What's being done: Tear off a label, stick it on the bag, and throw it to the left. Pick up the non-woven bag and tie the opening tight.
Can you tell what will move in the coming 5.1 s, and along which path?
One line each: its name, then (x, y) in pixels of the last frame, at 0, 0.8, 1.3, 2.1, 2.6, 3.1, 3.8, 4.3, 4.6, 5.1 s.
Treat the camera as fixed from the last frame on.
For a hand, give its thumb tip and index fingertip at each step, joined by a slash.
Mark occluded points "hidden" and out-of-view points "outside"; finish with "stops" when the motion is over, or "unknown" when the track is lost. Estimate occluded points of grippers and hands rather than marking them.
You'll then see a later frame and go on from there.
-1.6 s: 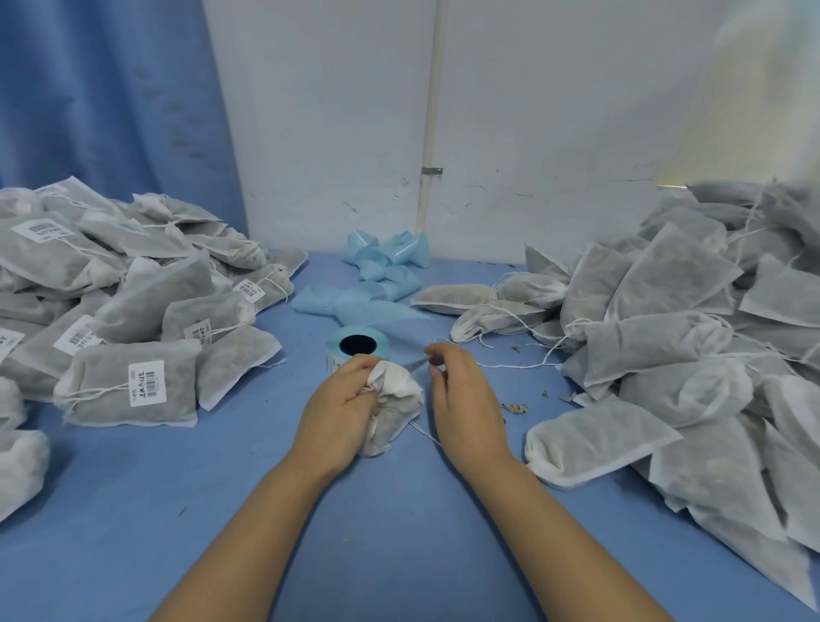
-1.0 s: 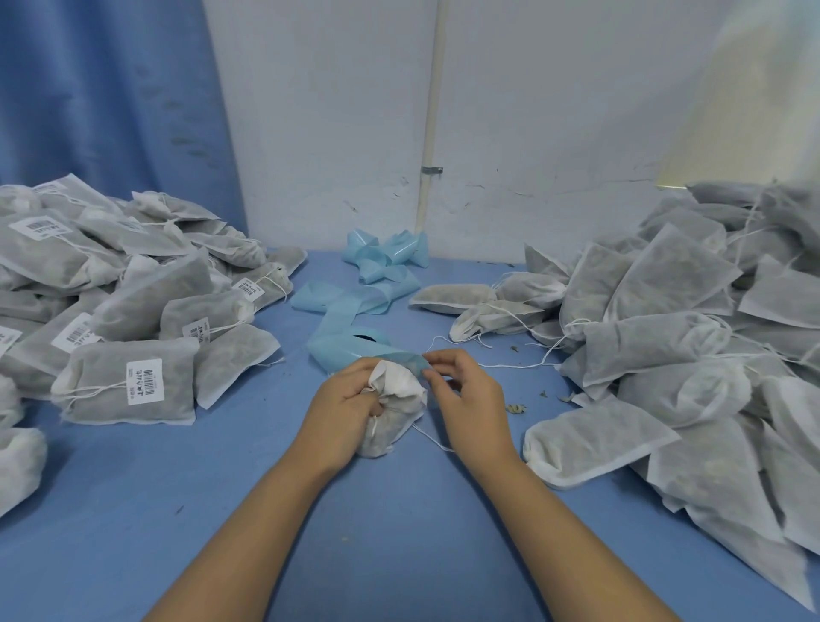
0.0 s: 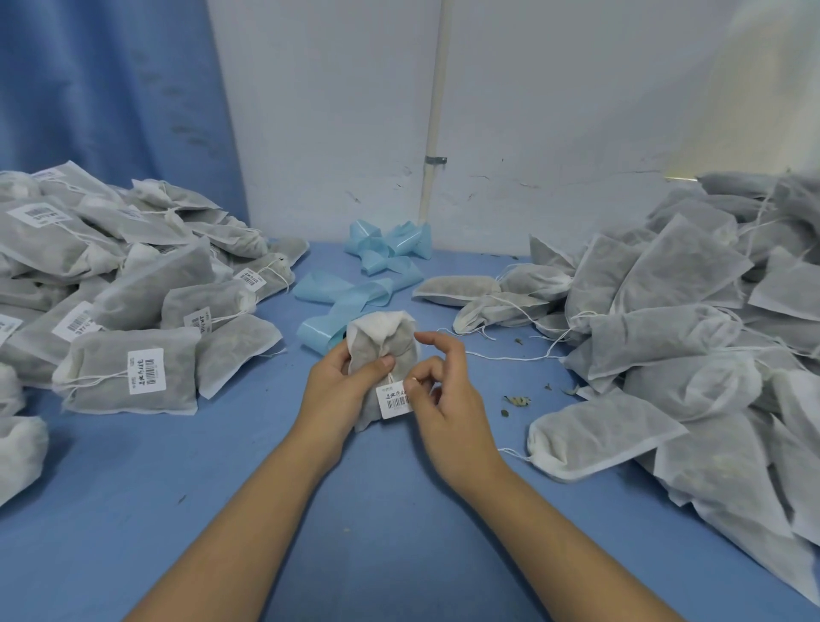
white non-woven drawstring bag: (382, 359) (400, 368) (429, 342) (282, 201) (103, 210) stops
white non-woven drawstring bag: (598, 277) (598, 277) (598, 277) (598, 277) (598, 277) (598, 277) (598, 277) (598, 277) (580, 297) (429, 324)
label roll with blue backing strip: (336, 340) (336, 340) (336, 340) (336, 340) (369, 347) (349, 337) (337, 341) stops
white barcode label: (393, 399) (406, 397) (431, 370) (245, 268) (99, 189) stops
left hand: (393, 359)/(390, 340) (404, 348)/(411, 342) (420, 356)/(427, 392) (346, 278)/(340, 262) (359, 368)/(367, 334) (360, 352)/(353, 333) (387, 361)/(394, 331) (455, 379)/(475, 364) (444, 383)/(469, 369) (422, 352)/(429, 346)
right hand: (409, 381)/(412, 343) (386, 387)/(410, 378) (439, 346)/(434, 369) (442, 354)/(429, 364) (425, 376)/(399, 331) (446, 341)/(448, 318) (490, 358)/(478, 325) (522, 342)/(543, 322) (532, 331)/(524, 334) (427, 346)/(417, 344)

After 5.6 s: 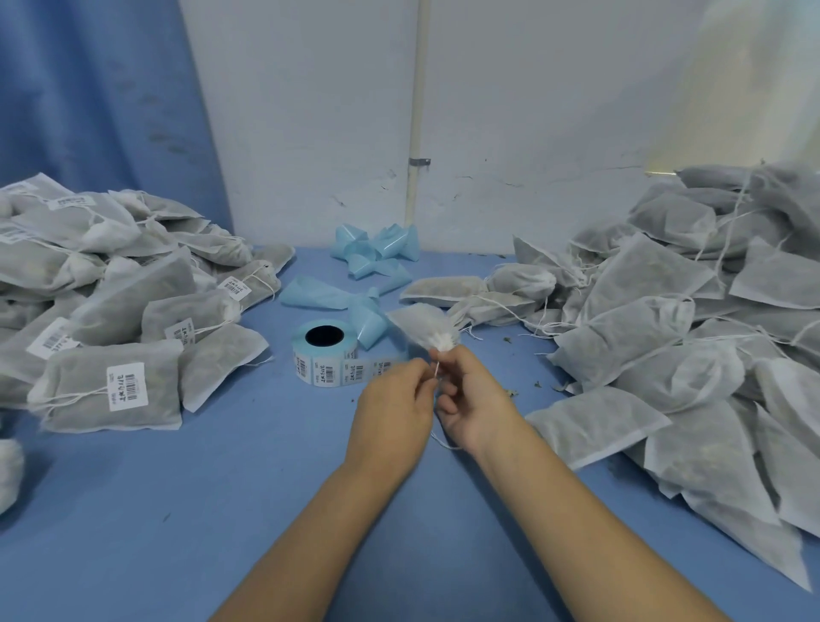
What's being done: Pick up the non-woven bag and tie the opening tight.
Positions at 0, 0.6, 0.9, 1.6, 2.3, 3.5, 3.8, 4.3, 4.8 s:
white non-woven drawstring bag: (424, 327) (445, 329) (439, 328) (392, 320) (435, 329) (426, 338) (426, 337) (430, 341) (412, 352)
left hand: (427, 375)/(429, 384) (426, 373)/(417, 382) (413, 367)/(410, 375) (424, 367)/(437, 362) (414, 347)/(428, 358) (424, 357)/(435, 366) (427, 362)/(439, 366) (421, 375)/(417, 359) (379, 355)/(385, 317)
right hand: (431, 360)/(431, 359) (453, 358)/(452, 371) (451, 360)/(453, 380) (441, 365)/(431, 326) (436, 354)/(435, 344) (448, 355)/(449, 354) (460, 352)/(453, 348) (443, 360)/(447, 363) (441, 358)/(451, 359)

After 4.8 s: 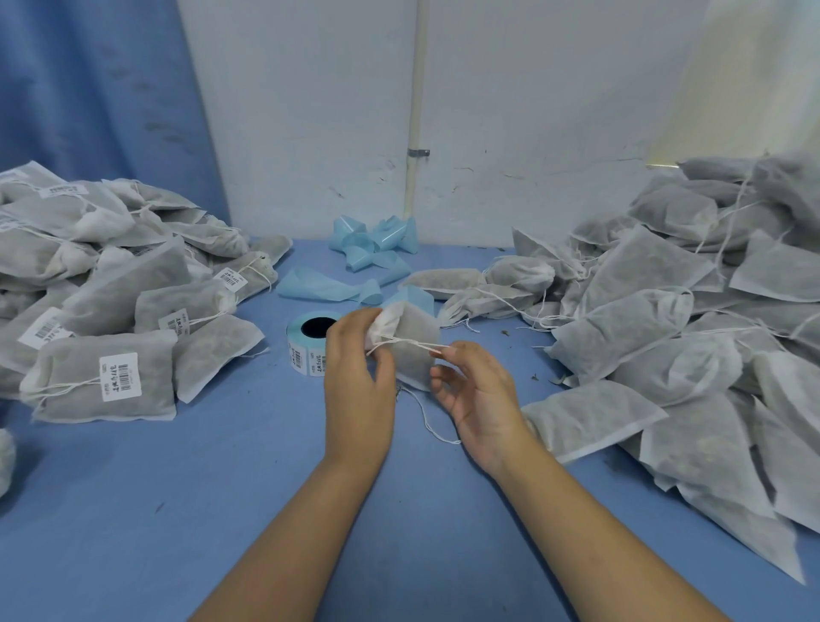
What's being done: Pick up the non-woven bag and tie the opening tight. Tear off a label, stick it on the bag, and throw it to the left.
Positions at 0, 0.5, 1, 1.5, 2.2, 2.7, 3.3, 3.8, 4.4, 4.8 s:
white non-woven drawstring bag: (407, 344) (403, 352) (403, 350) (381, 345) (372, 389) (411, 412) (402, 395) (383, 365) (384, 363) (407, 337)
white barcode label: hidden hidden hidden hidden hidden hidden (445, 351) (421, 368) (400, 386) (420, 362)
left hand: (375, 346)/(381, 308) (347, 355)/(365, 301) (396, 337)/(356, 302) (372, 342)/(360, 314) (351, 366)/(375, 351) (391, 392)/(427, 358) (379, 379)/(404, 341) (382, 356)/(373, 307) (388, 342)/(388, 324) (402, 333)/(409, 330)
right hand: (438, 350)/(447, 351) (416, 366)/(428, 364) (418, 364)/(429, 362) (417, 372)/(422, 364) (422, 379)/(414, 366) (427, 370)/(421, 342) (467, 345)/(460, 337) (435, 362)/(447, 309) (375, 379)/(413, 314) (400, 354)/(413, 350)

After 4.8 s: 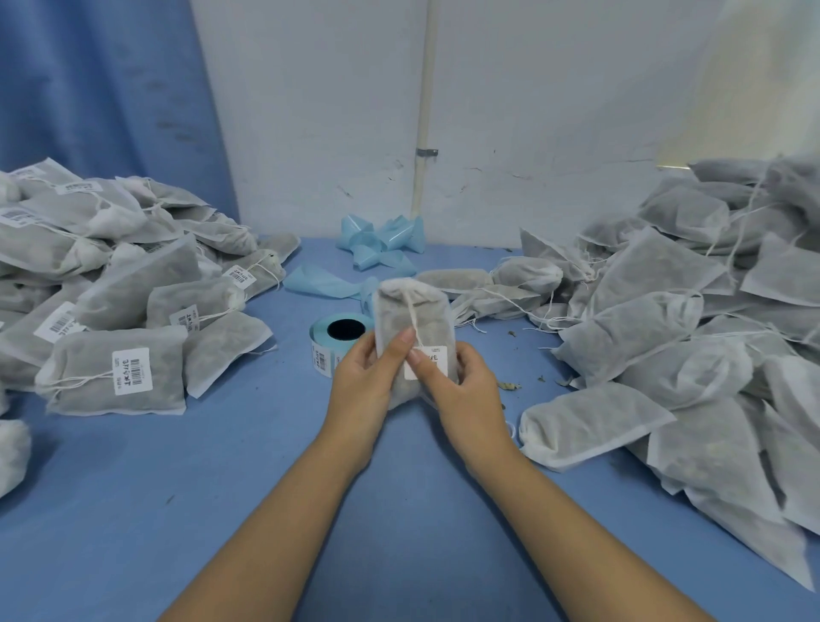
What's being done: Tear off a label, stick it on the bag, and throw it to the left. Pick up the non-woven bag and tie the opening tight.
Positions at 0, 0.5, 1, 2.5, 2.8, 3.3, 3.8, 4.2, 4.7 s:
white non-woven drawstring bag: (414, 336) (421, 328) (426, 326) (104, 178) stops
white non-woven drawstring bag: (632, 331) (632, 331) (632, 331) (639, 327) (562, 304) (419, 317) (502, 312) (494, 322) (453, 320)
left hand: (410, 332)/(416, 329) (402, 333)/(419, 372) (413, 338)/(423, 355) (430, 363)/(455, 356) (416, 355)/(432, 346) (397, 320)/(399, 337) (406, 329)/(429, 328) (437, 365)/(446, 370) (433, 356)/(445, 360)
right hand: (407, 353)/(420, 349) (434, 335)/(428, 356) (447, 335)/(432, 349) (533, 358)/(578, 328) (496, 355)/(515, 305) (436, 381)/(421, 348) (467, 331)/(463, 327) (468, 331)/(449, 341) (452, 358)/(441, 346)

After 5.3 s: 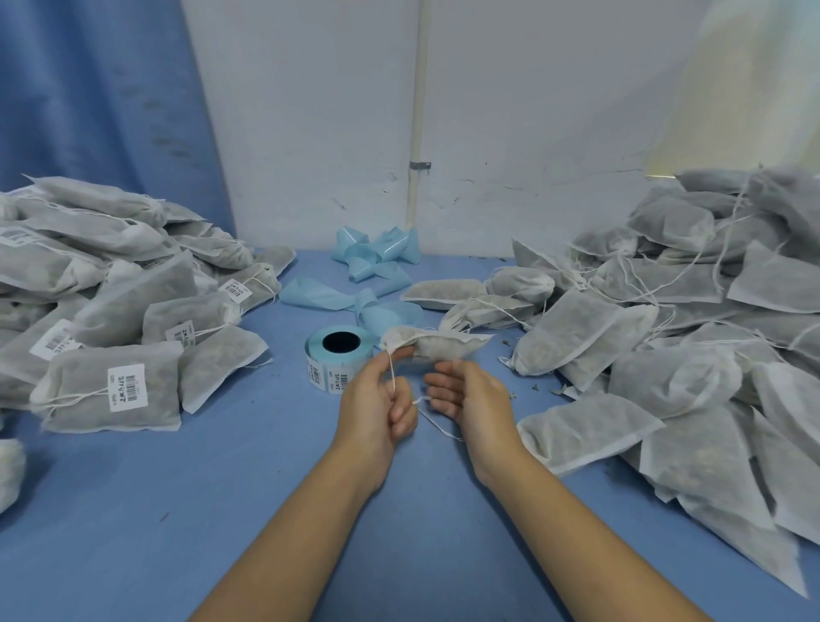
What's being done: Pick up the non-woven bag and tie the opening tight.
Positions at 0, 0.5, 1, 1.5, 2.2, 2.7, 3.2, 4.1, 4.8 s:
white non-woven drawstring bag: (434, 344) (423, 344) (428, 350) (433, 346) (432, 343) (433, 347) (444, 362) (454, 361) (457, 360)
left hand: (391, 354)/(419, 350) (424, 378)/(447, 359) (428, 391)/(444, 389) (440, 386)/(451, 374) (420, 364)/(435, 370) (423, 356)/(446, 345) (422, 365)/(439, 381) (407, 359)/(426, 360) (419, 364)/(431, 375)
right hand: (451, 363)/(430, 368) (447, 350)/(418, 384) (429, 381)/(424, 382) (451, 364)/(443, 362) (445, 367)/(440, 365) (435, 374)/(430, 322) (449, 356)/(449, 342) (414, 377)/(416, 384) (437, 363)/(430, 367)

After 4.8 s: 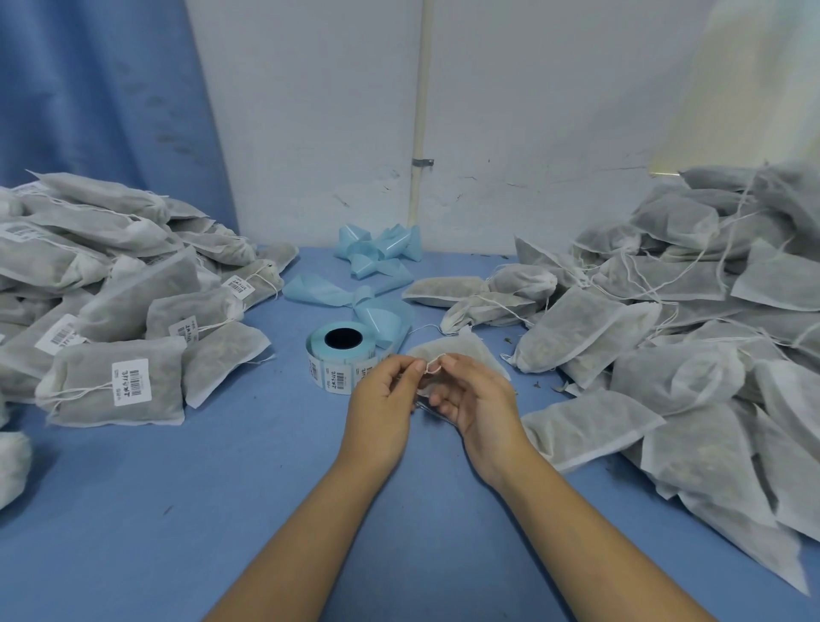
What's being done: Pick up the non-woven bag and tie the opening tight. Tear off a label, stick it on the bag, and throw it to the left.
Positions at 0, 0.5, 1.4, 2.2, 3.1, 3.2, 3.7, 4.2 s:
white non-woven drawstring bag: (459, 357) (454, 361) (426, 377) (405, 360) (395, 361) (396, 358) (393, 355) (386, 349)
left hand: (421, 361)/(433, 371) (430, 368)/(437, 377) (392, 371)/(384, 335) (425, 357)/(388, 332) (375, 365)/(343, 328) (396, 367)/(347, 325) (391, 340)/(356, 326) (375, 334)/(371, 322)
right hand: (439, 359)/(431, 364) (456, 355)/(456, 361) (454, 358)/(457, 360) (429, 361)/(427, 363) (424, 368)/(421, 372) (426, 368)/(423, 372) (424, 367)/(419, 372) (404, 380)/(413, 381)

